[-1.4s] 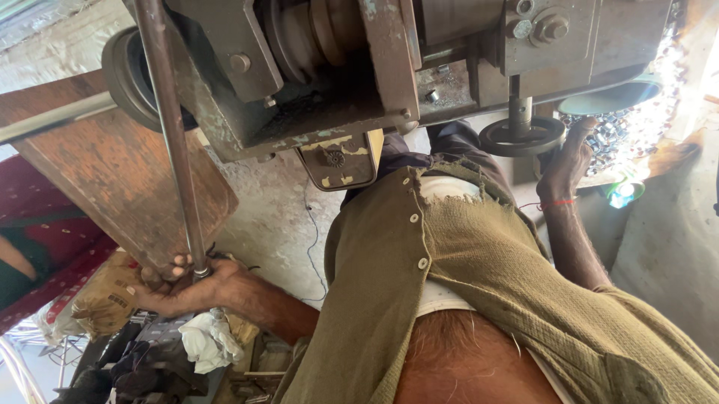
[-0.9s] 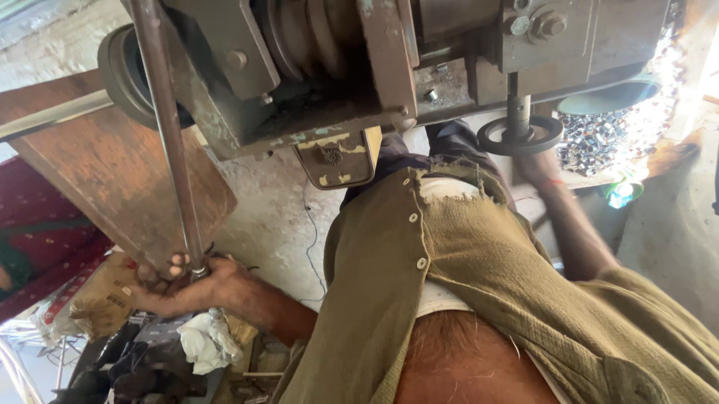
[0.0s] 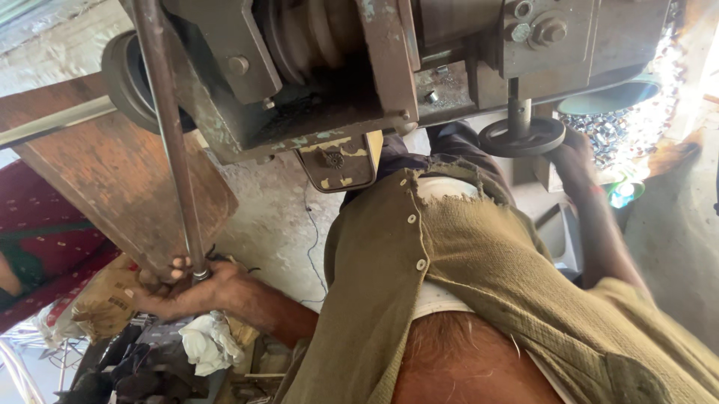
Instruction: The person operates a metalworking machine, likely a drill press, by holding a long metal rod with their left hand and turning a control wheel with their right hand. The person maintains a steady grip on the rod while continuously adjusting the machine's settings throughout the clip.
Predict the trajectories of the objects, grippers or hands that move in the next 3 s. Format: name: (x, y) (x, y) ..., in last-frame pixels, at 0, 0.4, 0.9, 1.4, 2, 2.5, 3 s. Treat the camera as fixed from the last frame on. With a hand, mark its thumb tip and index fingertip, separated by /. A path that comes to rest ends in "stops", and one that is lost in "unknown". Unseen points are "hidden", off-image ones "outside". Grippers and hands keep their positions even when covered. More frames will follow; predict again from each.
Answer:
right hand: (536, 140)/(530, 129) (572, 128)/(535, 127) (597, 126)/(542, 134) (485, 141)/(483, 142) (507, 147)/(500, 138) (491, 146)/(485, 147) (596, 118)/(543, 134)

